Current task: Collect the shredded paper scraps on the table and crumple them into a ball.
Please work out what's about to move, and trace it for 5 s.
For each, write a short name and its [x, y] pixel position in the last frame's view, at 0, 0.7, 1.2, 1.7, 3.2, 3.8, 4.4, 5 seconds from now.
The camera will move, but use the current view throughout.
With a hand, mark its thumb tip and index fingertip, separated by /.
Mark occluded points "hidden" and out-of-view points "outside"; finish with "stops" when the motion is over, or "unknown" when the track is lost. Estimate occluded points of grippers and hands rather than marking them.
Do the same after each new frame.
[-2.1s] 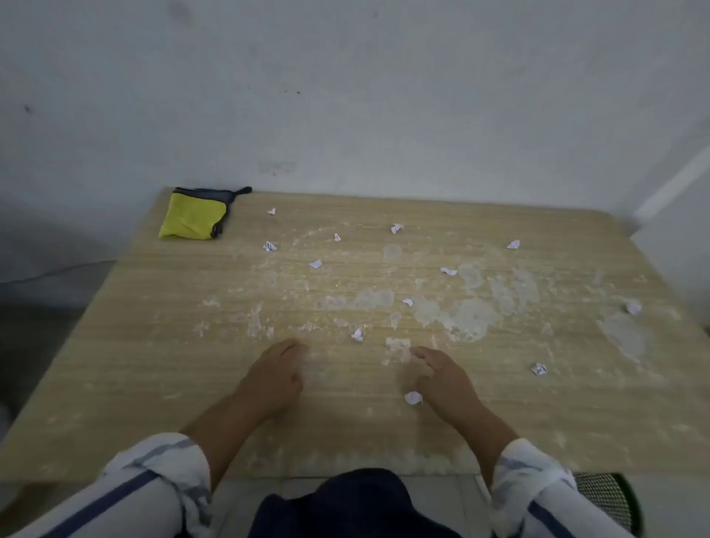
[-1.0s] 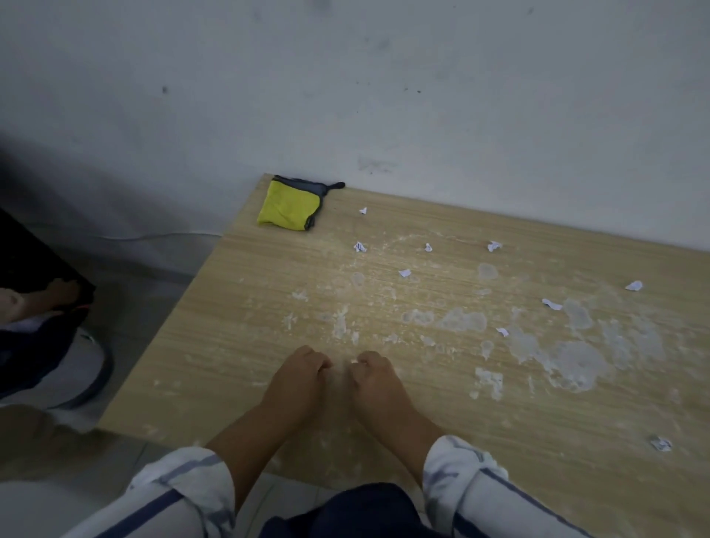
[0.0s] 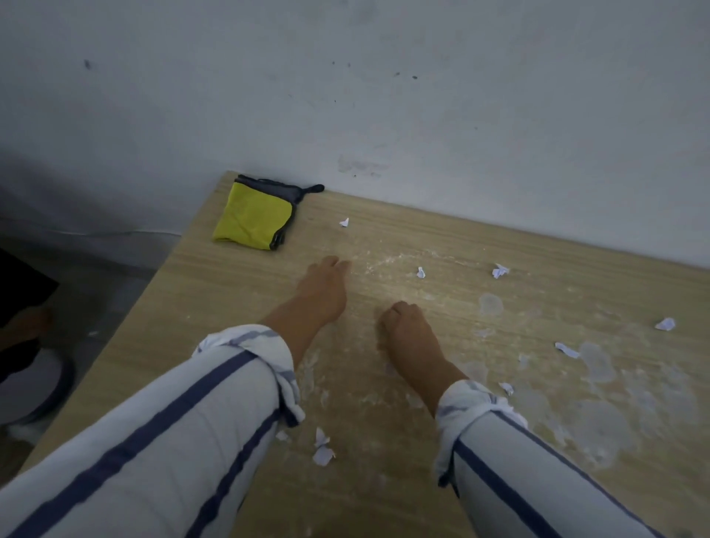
left hand: [330, 286]/[345, 263] [326, 317]/[329, 320] [306, 419]/[310, 414] [319, 450]/[321, 425] [502, 394]/[474, 345] [491, 281]/[510, 254] [446, 338]/[449, 338] [327, 401]/[335, 389]
right hand: [399, 349]/[390, 335] [405, 300]/[398, 303] [327, 430]/[328, 435] [315, 461]/[316, 433] [562, 373]/[545, 367] [561, 357]/[550, 346] [472, 363]/[454, 354] [339, 399]/[331, 400]

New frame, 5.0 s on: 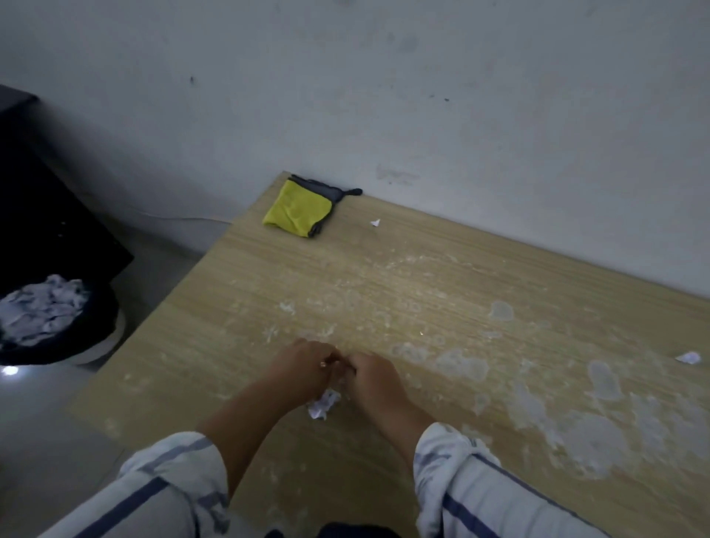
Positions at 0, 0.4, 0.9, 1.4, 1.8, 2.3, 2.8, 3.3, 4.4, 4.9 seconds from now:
crumpled printed paper scrap: outside outside outside outside outside outside outside outside [619, 509] [439, 439]
left hand: [336, 362]/[345, 356] [330, 322]/[341, 309] [338, 277]/[335, 258] [340, 278]/[336, 254] [332, 286]/[339, 269] [325, 375]/[340, 355] [395, 400]/[401, 365] [527, 510]/[514, 459] [623, 512]/[616, 498] [432, 426]/[437, 425]
right hand: [346, 363]/[340, 365] [363, 331]/[361, 326] [365, 257]/[364, 245] [377, 241]/[371, 239] [356, 324]/[351, 327] [337, 378]/[332, 369] [424, 420]/[427, 397] [547, 526]/[544, 516] [620, 508]/[619, 513] [438, 440]/[437, 430]

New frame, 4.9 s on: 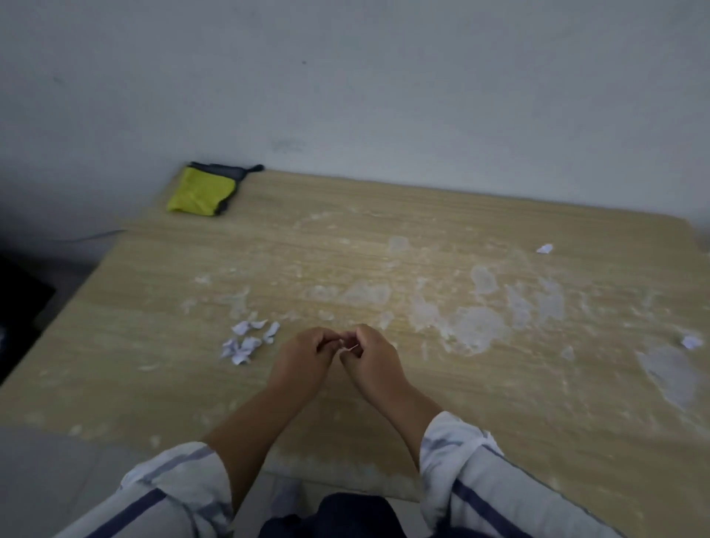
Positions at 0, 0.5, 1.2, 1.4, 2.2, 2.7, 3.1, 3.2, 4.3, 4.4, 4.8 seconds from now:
left hand: [337, 339]/[343, 339] [245, 331]/[251, 327] [353, 374]/[351, 360] [413, 361]/[406, 347] [588, 315]/[568, 290] [551, 259]/[560, 245] [512, 281]/[521, 282] [495, 289]/[503, 290] [238, 330]/[246, 318] [238, 325]/[244, 311] [245, 291]/[242, 270]
right hand: [344, 348]/[343, 342] [260, 336]/[258, 340] [375, 352]/[390, 337] [435, 346]/[444, 331] [648, 334]/[661, 319] [655, 339]/[656, 330] [583, 316]/[570, 309] [547, 311]/[535, 302] [248, 350]/[260, 316] [244, 351]/[256, 319] [286, 320]/[286, 306]

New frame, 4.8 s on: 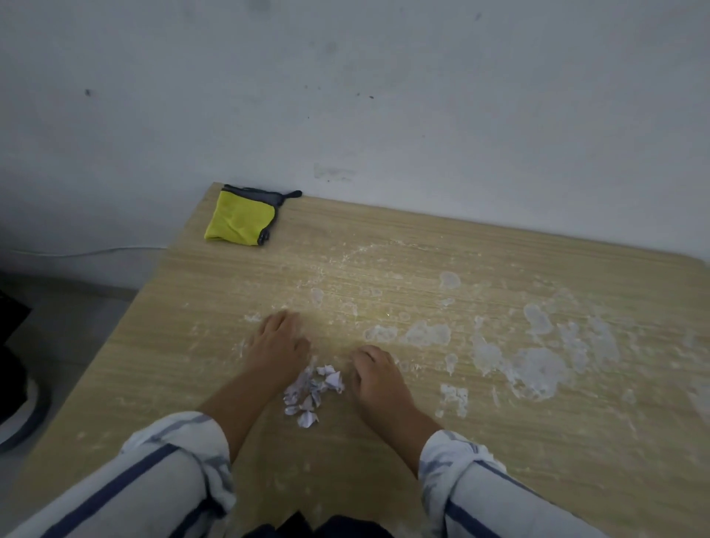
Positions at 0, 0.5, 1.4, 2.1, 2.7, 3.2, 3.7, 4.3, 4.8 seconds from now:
left hand: [304, 334]/[294, 308] [330, 311]/[320, 286] [336, 315]/[337, 296] [335, 317]/[334, 300] stops
right hand: [354, 367]/[348, 350] [389, 328]/[396, 308] [384, 320]/[385, 310] [385, 318]/[386, 316] [385, 319]/[385, 315] [378, 312]/[381, 314] [391, 312]/[383, 314] [387, 313]/[382, 318] [364, 317]/[368, 324]

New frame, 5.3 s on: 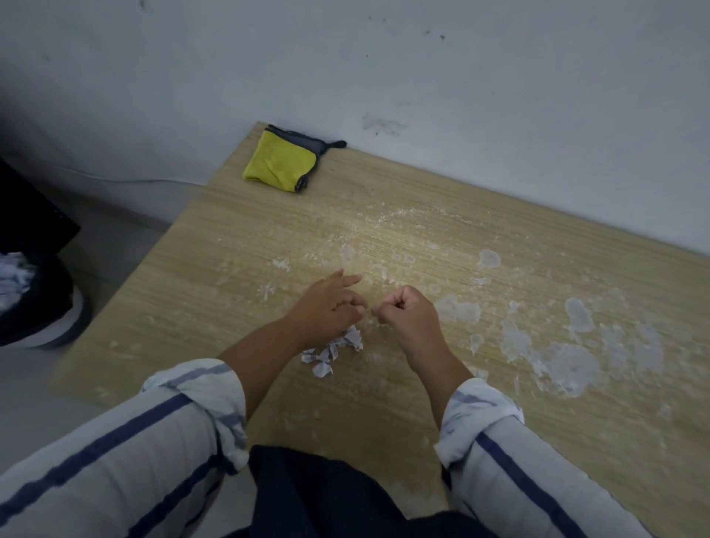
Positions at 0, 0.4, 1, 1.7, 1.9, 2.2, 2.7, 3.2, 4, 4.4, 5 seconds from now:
left hand: [363, 308]/[366, 307] [353, 325]/[344, 330] [346, 334]/[334, 344] [348, 338]/[326, 360] [341, 341]/[323, 362] [337, 340]/[327, 366] [324, 340]/[312, 358] [319, 332]/[311, 350] [394, 378]/[403, 339] [384, 383]/[385, 362] [382, 390]/[378, 369]
right hand: [375, 308]/[385, 310] [367, 316]/[376, 319] [358, 330]/[364, 333] [352, 331]/[364, 325] [356, 330]/[364, 327] [349, 331]/[355, 325] [335, 333]/[349, 323] [342, 330]/[352, 320] [450, 363]/[446, 343] [447, 393]/[442, 375] [437, 401]/[434, 385]

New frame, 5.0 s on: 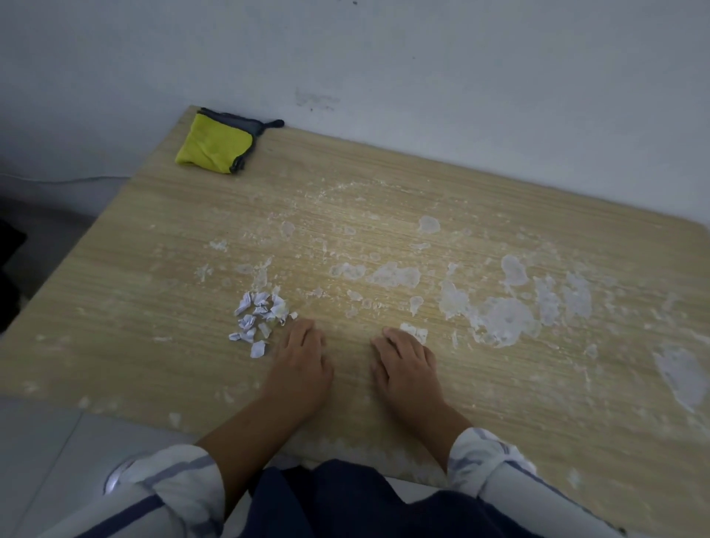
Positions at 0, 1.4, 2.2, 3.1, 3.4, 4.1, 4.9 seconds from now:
left hand: [322, 356]/[319, 337] [329, 341]/[325, 341] [330, 336]/[328, 333] [330, 337]/[325, 334] [335, 340]/[338, 343] [290, 335]/[292, 341] [263, 313]/[261, 328]
right hand: [376, 361]/[376, 347] [376, 362]/[375, 344] [376, 363]/[374, 344] [375, 363]/[374, 346] [378, 358]/[376, 332] [306, 342]/[317, 353] [283, 302]/[296, 316]

